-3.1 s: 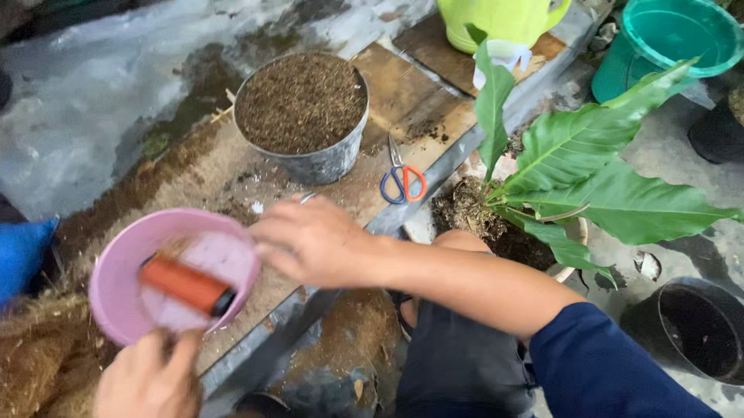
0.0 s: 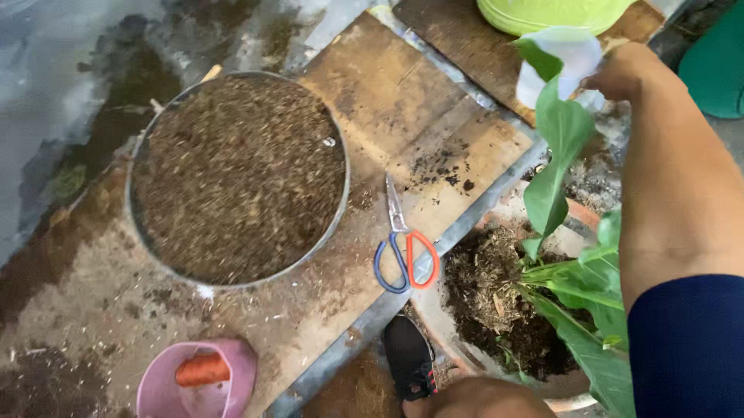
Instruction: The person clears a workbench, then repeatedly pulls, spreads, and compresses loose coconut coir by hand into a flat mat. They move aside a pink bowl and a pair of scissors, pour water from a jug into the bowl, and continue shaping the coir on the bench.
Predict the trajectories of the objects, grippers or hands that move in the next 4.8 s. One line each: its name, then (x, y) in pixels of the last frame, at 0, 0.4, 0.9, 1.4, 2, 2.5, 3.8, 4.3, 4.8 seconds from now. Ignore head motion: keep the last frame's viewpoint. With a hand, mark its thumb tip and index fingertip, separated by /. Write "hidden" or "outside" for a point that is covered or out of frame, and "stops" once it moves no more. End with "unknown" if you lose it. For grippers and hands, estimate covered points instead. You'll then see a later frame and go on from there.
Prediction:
pink plastic bowl: (198, 383) (201, 408) outside outside outside outside outside outside outside
orange thread spool: (202, 370) (210, 388) outside outside outside outside outside stops
translucent plastic jug: (560, 67) (512, 129) (402, 268) outside outside outside outside outside outside
left hand: (179, 387)/(174, 376) outside outside outside outside outside outside outside outside
right hand: (574, 83)/(582, 70) (571, 99)/(588, 96) (437, 370)/(457, 323) outside outside outside outside outside outside

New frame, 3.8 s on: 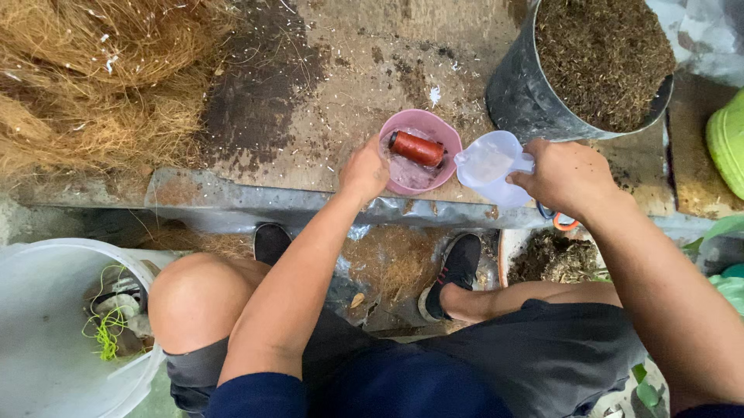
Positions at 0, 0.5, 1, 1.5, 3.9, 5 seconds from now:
pink plastic bowl: (417, 152) (418, 150) (413, 148) (414, 155) outside outside
orange thread spool: (417, 149) (416, 148) (412, 146) (416, 152) outside outside
translucent plastic jug: (494, 168) (487, 159) (477, 126) (583, 103) hidden hidden
left hand: (381, 162)/(377, 138) (383, 167)/(377, 138) (380, 163)/(374, 131) (381, 164)/(374, 134) outside outside
right hand: (510, 183)/(528, 156) (498, 175)/(519, 156) (475, 151)/(478, 149) (624, 154)/(654, 130) (451, 184)/(458, 181) (448, 190)/(457, 183)

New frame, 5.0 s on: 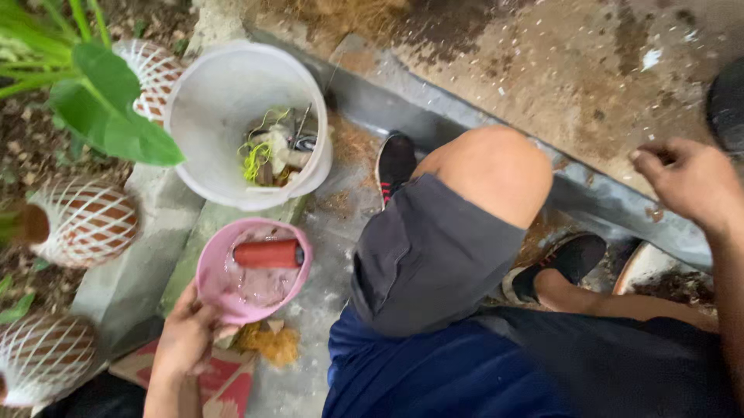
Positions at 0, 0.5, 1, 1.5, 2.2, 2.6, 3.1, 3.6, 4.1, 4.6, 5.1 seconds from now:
pink plastic bowl: (253, 269) (277, 241) (258, 226) (234, 236) hidden hidden hidden hidden hidden hidden hidden
orange thread spool: (269, 253) (283, 231) (264, 216) (235, 222) hidden hidden hidden hidden hidden hidden hidden
left hand: (219, 309)/(210, 273) (261, 272)/(246, 248) (250, 252)/(237, 229) (224, 258)/(207, 263) outside outside outside outside outside outside outside
right hand: (638, 160)/(649, 160) (619, 174)/(626, 181) (609, 164)/(615, 177) (649, 174)/(666, 175) outside outside outside outside outside outside outside

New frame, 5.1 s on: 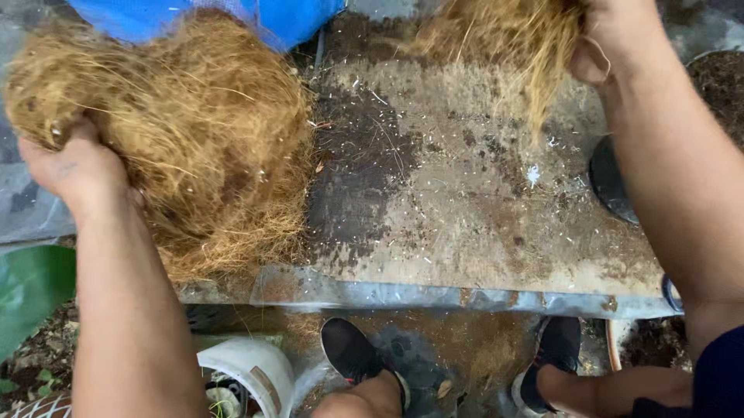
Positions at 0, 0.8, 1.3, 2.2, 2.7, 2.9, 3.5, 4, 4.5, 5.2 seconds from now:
large clump of coconut coir: (169, 116) (167, 132) (231, 121) (249, 98) stops
small handful of coconut coir: (511, 29) (503, 95) (257, 149) (132, 112) (143, 104) (140, 108) (163, 120) (153, 112) (149, 114) (139, 165)
left hand: (72, 108)/(18, 87) (88, 136)/(44, 139) (297, 150)/(238, 124) (151, 178)/(123, 121) (173, 179)/(135, 111) (168, 183)/(133, 116) (181, 178)/(156, 126) (183, 183)/(145, 113) (181, 192)/(140, 125) (154, 206)/(141, 204)
right hand: outside (516, 89)/(516, 58) (286, 214)/(288, 141) (439, 94)/(460, 81) (452, 84)/(481, 80) (431, 58)/(451, 37) (421, 241)/(397, 221) (391, 103)/(385, 76) (423, 250)/(396, 222) (451, 185)/(443, 156)

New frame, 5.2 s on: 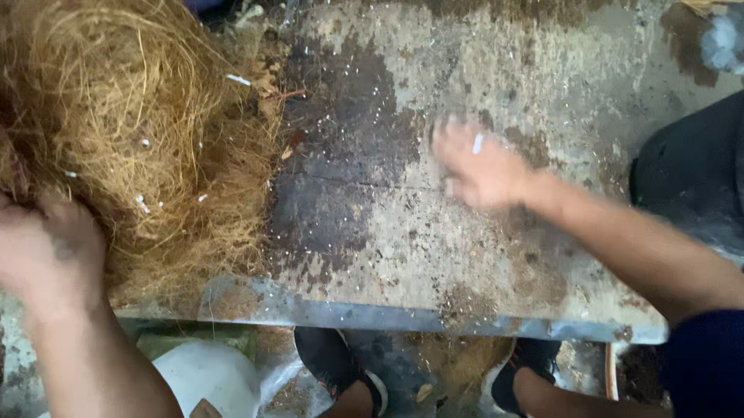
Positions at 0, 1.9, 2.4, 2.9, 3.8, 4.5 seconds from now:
small handful of coconut coir: (14, 151) hidden hidden (13, 191) (420, 360) (520, 325)
right hand: (458, 183)/(450, 142) (499, 330)/(490, 301) (464, 318)/(450, 264) (547, 251)/(576, 207) (601, 345)/(566, 275) (569, 384)/(553, 316)

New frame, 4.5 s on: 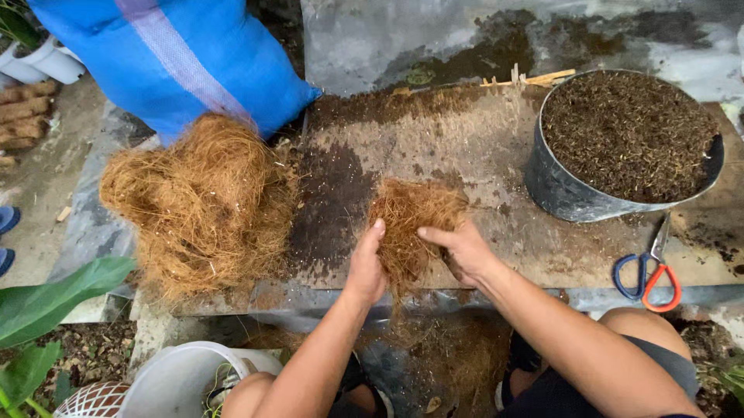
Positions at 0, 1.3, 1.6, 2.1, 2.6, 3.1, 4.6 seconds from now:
small handful of coconut coir: (413, 226) (412, 209) (412, 208) (419, 222) (422, 226) stops
left hand: (380, 224)/(379, 223) (371, 218)/(364, 201) (396, 230)/(390, 218) (384, 223)/(384, 211) (390, 228)/(393, 218) (392, 232)/(398, 229) (398, 240)/(397, 231)
right hand: (422, 230)/(420, 210) (447, 200)/(440, 194) (418, 232)/(417, 214) (417, 234)/(417, 215) (434, 217)/(432, 215) (446, 212)/(441, 213) (428, 233)/(427, 215)

